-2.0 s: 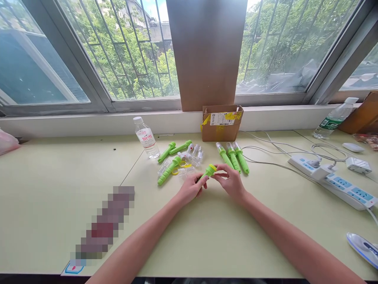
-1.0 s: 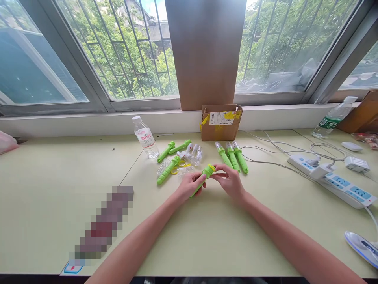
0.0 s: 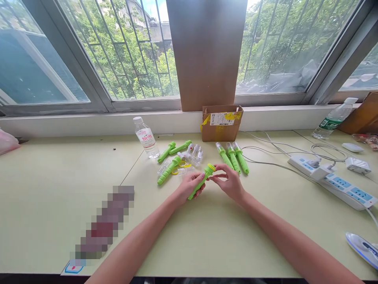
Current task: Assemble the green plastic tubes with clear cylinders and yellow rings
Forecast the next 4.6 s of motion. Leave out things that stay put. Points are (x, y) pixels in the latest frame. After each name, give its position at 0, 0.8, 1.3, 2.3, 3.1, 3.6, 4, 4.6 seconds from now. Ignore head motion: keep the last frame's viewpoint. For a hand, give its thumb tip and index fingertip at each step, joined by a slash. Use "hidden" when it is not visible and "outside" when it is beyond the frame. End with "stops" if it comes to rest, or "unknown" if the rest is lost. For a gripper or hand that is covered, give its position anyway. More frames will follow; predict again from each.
left hand: (206, 174)/(208, 181) (213, 187)/(210, 184) (209, 178)/(208, 182) (210, 180)/(205, 181) (209, 177)/(208, 182) (208, 175)/(212, 180) (207, 175)/(210, 177) (211, 180)/(206, 178)

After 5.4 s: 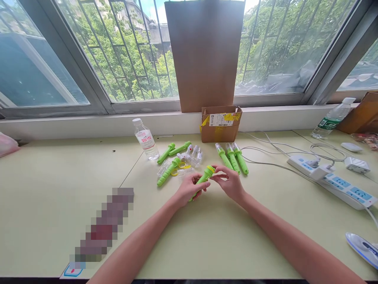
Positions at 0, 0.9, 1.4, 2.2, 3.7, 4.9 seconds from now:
left hand: (210, 182)/(208, 183) (208, 178)/(208, 185) (210, 180)/(205, 182) (207, 177)/(210, 182) (205, 174)/(207, 184) (212, 184)/(211, 176)

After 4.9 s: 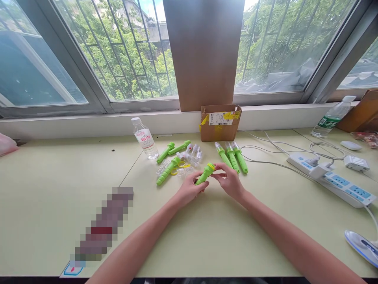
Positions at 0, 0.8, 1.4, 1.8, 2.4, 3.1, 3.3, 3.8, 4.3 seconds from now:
left hand: (211, 183)/(211, 175) (207, 181)/(211, 181) (206, 176)/(203, 179) (208, 177)/(209, 179) (209, 177)/(211, 182) (207, 174)/(213, 180) (210, 179)/(209, 179) (207, 176)/(210, 180) (210, 179)/(204, 179)

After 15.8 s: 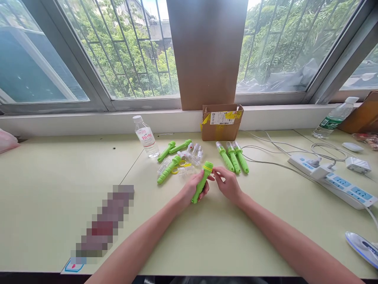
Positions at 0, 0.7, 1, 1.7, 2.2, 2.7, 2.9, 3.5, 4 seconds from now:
green plastic tube: (201, 182) (197, 178) (196, 177) (196, 174) (195, 175) (196, 175) (198, 174) stops
yellow ring: (208, 168) (200, 163) (197, 162) (196, 163) (196, 164) (198, 164) (201, 165) (206, 168) (204, 168)
clear plastic cylinder: (200, 155) (200, 155) (200, 155) (199, 151) (195, 150) (204, 146) (210, 151) (212, 156) (209, 157)
left hand: (205, 170)/(215, 180) (205, 171)/(205, 175) (205, 172)/(203, 174) (207, 176)/(202, 173) (204, 174)/(201, 174) (206, 173)/(203, 176) (206, 174)/(204, 177) (206, 179)/(204, 182) (208, 176)/(204, 181)
right hand: (215, 174)/(209, 170) (216, 168)/(215, 167) (210, 167)/(208, 165) (200, 154)/(197, 148) (193, 155)/(192, 149) (201, 144)/(200, 140) (217, 144)/(204, 150) (218, 147)/(207, 156) (213, 150)/(205, 154)

